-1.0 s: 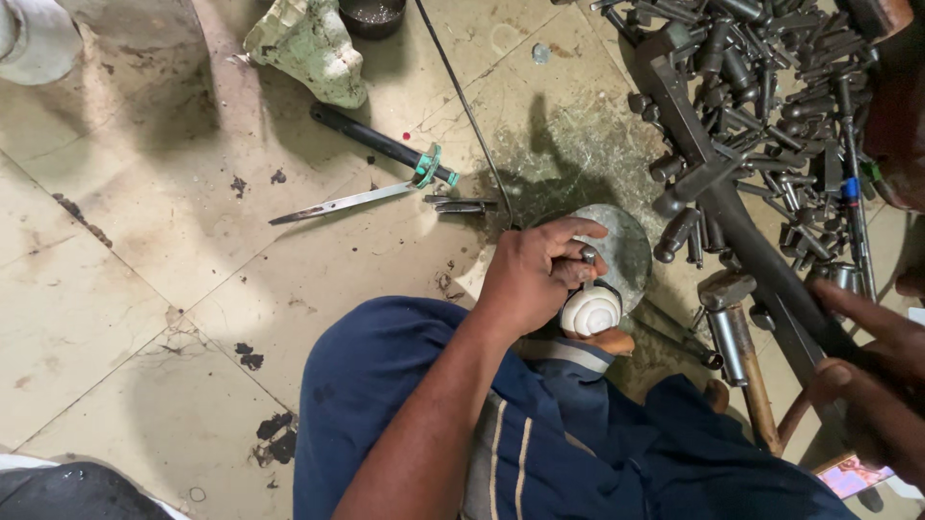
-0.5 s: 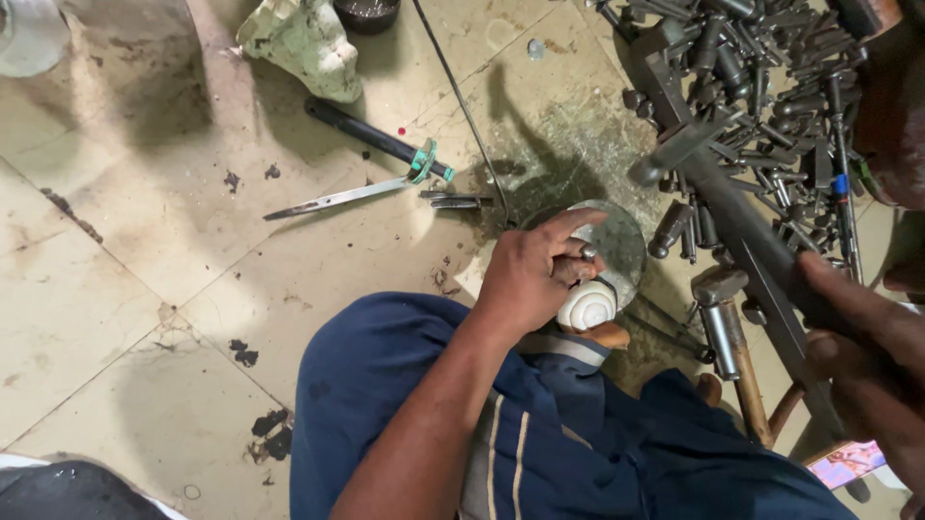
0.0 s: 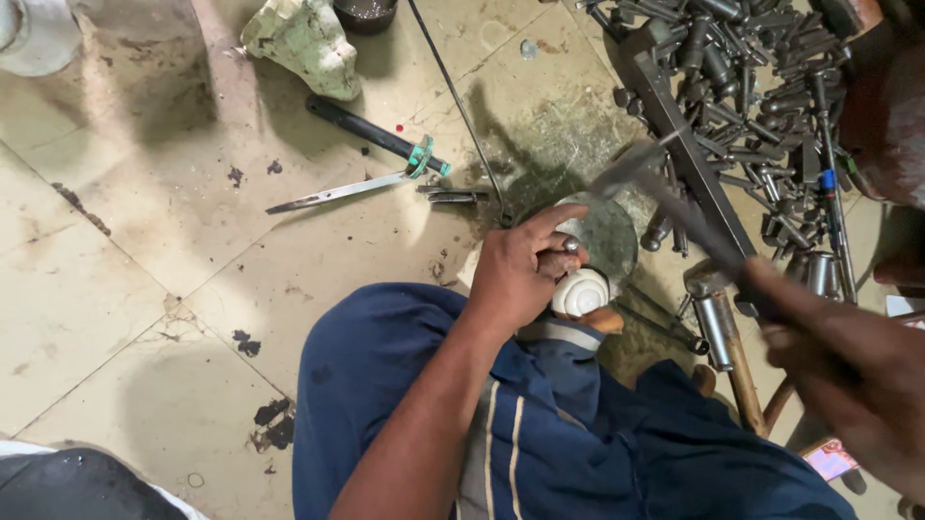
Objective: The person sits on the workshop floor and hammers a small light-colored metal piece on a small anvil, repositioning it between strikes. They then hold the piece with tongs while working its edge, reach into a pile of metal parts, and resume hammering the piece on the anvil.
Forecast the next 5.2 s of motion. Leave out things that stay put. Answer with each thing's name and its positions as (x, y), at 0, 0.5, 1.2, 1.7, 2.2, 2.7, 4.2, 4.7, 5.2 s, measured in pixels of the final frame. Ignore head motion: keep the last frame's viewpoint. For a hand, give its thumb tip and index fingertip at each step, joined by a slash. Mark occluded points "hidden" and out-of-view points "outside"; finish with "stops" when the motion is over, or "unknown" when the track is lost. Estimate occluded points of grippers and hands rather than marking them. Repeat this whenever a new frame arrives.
small hammer with dark handle: (699, 235) (717, 242) (701, 405) (697, 402) (720, 436) (697, 435) (747, 366) (731, 360) (732, 350)
small steel punch: (571, 247) (540, 226) hidden hidden hidden hidden (637, 270) (635, 273) (626, 270)
white spiral conch-like piece with dark band: (581, 292) (583, 285) (586, 284) (590, 282) (618, 306) (614, 303) (622, 312) (619, 315) (614, 311)
left hand: (566, 261)/(581, 210) (551, 237)/(547, 187) (565, 300)/(602, 254) (587, 300)/(591, 250) (619, 310)/(612, 277) (613, 303)/(599, 273) (627, 285)/(666, 254) (607, 276)/(661, 256) (600, 269)/(651, 243)
right hand: (783, 351)/(756, 279) (777, 353)/(777, 278) (704, 473)/(712, 441) (700, 462)/(707, 431) (717, 505)/(729, 471) (691, 499)/(695, 464) (750, 476)/(777, 410) (739, 470)/(765, 407) (748, 467)/(774, 407)

